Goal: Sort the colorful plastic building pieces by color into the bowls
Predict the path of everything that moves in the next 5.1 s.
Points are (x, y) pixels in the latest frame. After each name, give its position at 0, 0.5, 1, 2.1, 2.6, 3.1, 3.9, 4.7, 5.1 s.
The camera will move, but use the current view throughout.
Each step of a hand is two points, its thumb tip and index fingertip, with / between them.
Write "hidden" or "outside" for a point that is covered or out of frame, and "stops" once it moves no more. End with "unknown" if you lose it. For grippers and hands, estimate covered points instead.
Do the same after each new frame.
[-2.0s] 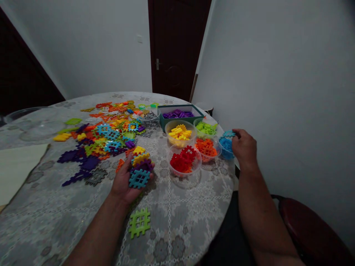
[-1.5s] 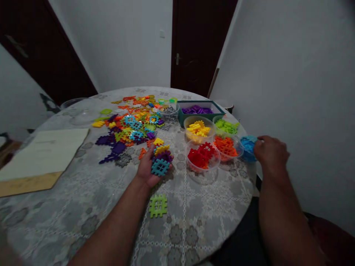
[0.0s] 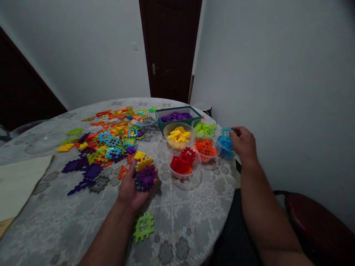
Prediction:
yellow toothed piece: (144, 164) (146, 167) (151, 167) (148, 180) (146, 179) (145, 180) hidden hidden hidden
light blue gear piece: hidden hidden hidden (148, 168) (149, 167) (149, 167) (146, 169) (214, 138) (226, 141)
left hand: (137, 164)/(148, 161) (138, 164)/(151, 164) (146, 164)/(154, 165) (139, 164)/(150, 166) stops
right hand: (229, 132)/(229, 129) (205, 145)/(200, 141) (155, 188)/(149, 174) (163, 153)/(160, 148) (152, 187)/(152, 186) (150, 188)/(150, 190) (151, 170)/(146, 168) (220, 140)/(216, 137) (236, 139)/(237, 137)

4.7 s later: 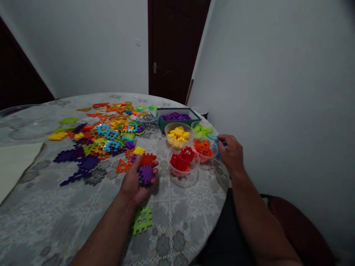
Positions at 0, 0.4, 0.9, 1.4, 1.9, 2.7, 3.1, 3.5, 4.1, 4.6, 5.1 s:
light blue gear piece: (214, 139) (223, 144) hidden hidden hidden hidden hidden hidden hidden hidden hidden
solid purple square piece: (146, 174) (145, 176) (147, 177) (144, 175) (145, 186) (158, 210) (168, 181) (180, 116) hidden hidden hidden
solid orange square piece: (148, 160) (147, 160) (149, 161) (148, 160) (149, 161) (141, 160) (144, 159) (147, 160) (166, 148) (195, 141) (202, 148)
light blue lattice piece: hidden hidden hidden hidden (145, 176) (140, 174) (142, 176) (142, 176) (145, 173) (149, 165) (158, 166)
left hand: (142, 157)/(151, 158) (142, 158)/(151, 158) (141, 158)/(153, 160) (142, 156)/(147, 164) (143, 157)/(150, 163) (132, 157)/(144, 158) (137, 157)/(145, 158) (139, 157)/(148, 159) (143, 163)/(150, 158) (151, 169)/(150, 157) (157, 165)/(154, 159)
right hand: (219, 142)/(216, 138) (233, 142)/(233, 141) (179, 164)/(173, 160) (149, 182)/(148, 174) (151, 182)/(149, 181) (161, 220)/(157, 206) (171, 187)/(163, 176) (175, 121)/(175, 113) (172, 147)/(169, 146) (202, 143)/(199, 141) (215, 151)/(208, 147)

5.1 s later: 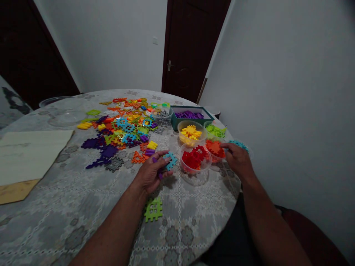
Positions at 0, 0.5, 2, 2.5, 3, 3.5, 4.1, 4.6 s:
light blue lattice piece: (170, 160) (171, 161) (236, 147) hidden hidden hidden hidden hidden
purple open frame piece: (160, 173) (159, 174) (162, 159) (163, 163) (172, 147) (195, 113) hidden hidden
lime green lattice square: (153, 209) (153, 209) (153, 209) (153, 209) (153, 209) (153, 209) (147, 195) hidden
left hand: (170, 159)/(167, 153) (171, 160)/(168, 153) (158, 152)/(162, 150) (160, 152)/(165, 150) (154, 153)/(159, 149) (144, 152)/(149, 150) (126, 152)/(130, 151) unknown
right hand: (228, 151)/(220, 147) (195, 158)/(188, 152) (245, 149)/(242, 145) (176, 167)/(167, 161) (176, 148)/(174, 147) (191, 118)/(193, 111) (147, 202)/(146, 176) (139, 163)/(145, 149)

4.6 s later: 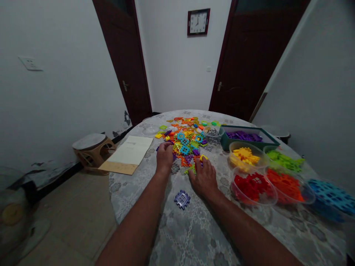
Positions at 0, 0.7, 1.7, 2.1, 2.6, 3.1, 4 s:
right hand: (192, 171)/(197, 159) (193, 170)/(195, 159) (197, 166)/(200, 156) (197, 166)/(199, 160) (200, 167)/(197, 159) (200, 167)/(197, 161) (203, 168)/(199, 161)

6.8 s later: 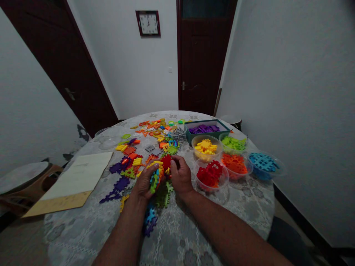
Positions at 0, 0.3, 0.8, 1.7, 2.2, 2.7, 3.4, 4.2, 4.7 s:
red toothed piece: (166, 162) (168, 157) (208, 163) hidden hidden hidden hidden hidden hidden
lime green toothed piece: (155, 182) (154, 180) (156, 177) (158, 174) (212, 138) hidden hidden hidden hidden
orange open frame piece: (161, 174) (160, 173) hidden hidden hidden (164, 169) (168, 172) (224, 147) hidden
light blue toothed piece: (153, 180) (152, 177) (154, 176) (156, 174) (159, 173) (160, 173) (161, 175) stops
right hand: (173, 161)/(171, 157) (175, 159)/(173, 153) (211, 154)/(209, 158) (166, 174)/(161, 167) (216, 139)/(215, 134) (205, 146)/(201, 142) (172, 174)/(167, 169) (227, 150)/(225, 147) (228, 159)/(223, 157)

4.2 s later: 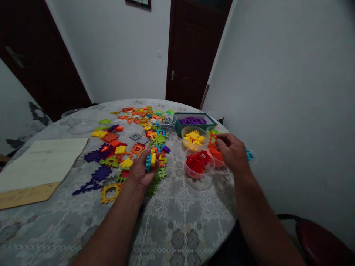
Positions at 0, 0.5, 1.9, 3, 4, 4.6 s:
small yellow block: (153, 159) (156, 160) (187, 144) hidden hidden hidden
yellow open frame piece: hidden hidden hidden (163, 162) (168, 157) hidden
light blue toothed piece: (149, 162) (150, 164) (156, 166) (155, 174) (158, 178) (158, 169)
left hand: (151, 151)/(149, 150) (154, 150)/(153, 151) (158, 150)/(160, 154) (161, 153)/(170, 153) (163, 152)/(172, 157) (156, 148)/(163, 156)
right hand: (216, 141)/(214, 138) (216, 149)/(211, 147) (182, 145)/(179, 137) (172, 154)/(171, 151) (173, 152)/(170, 151) (176, 156)/(173, 146)

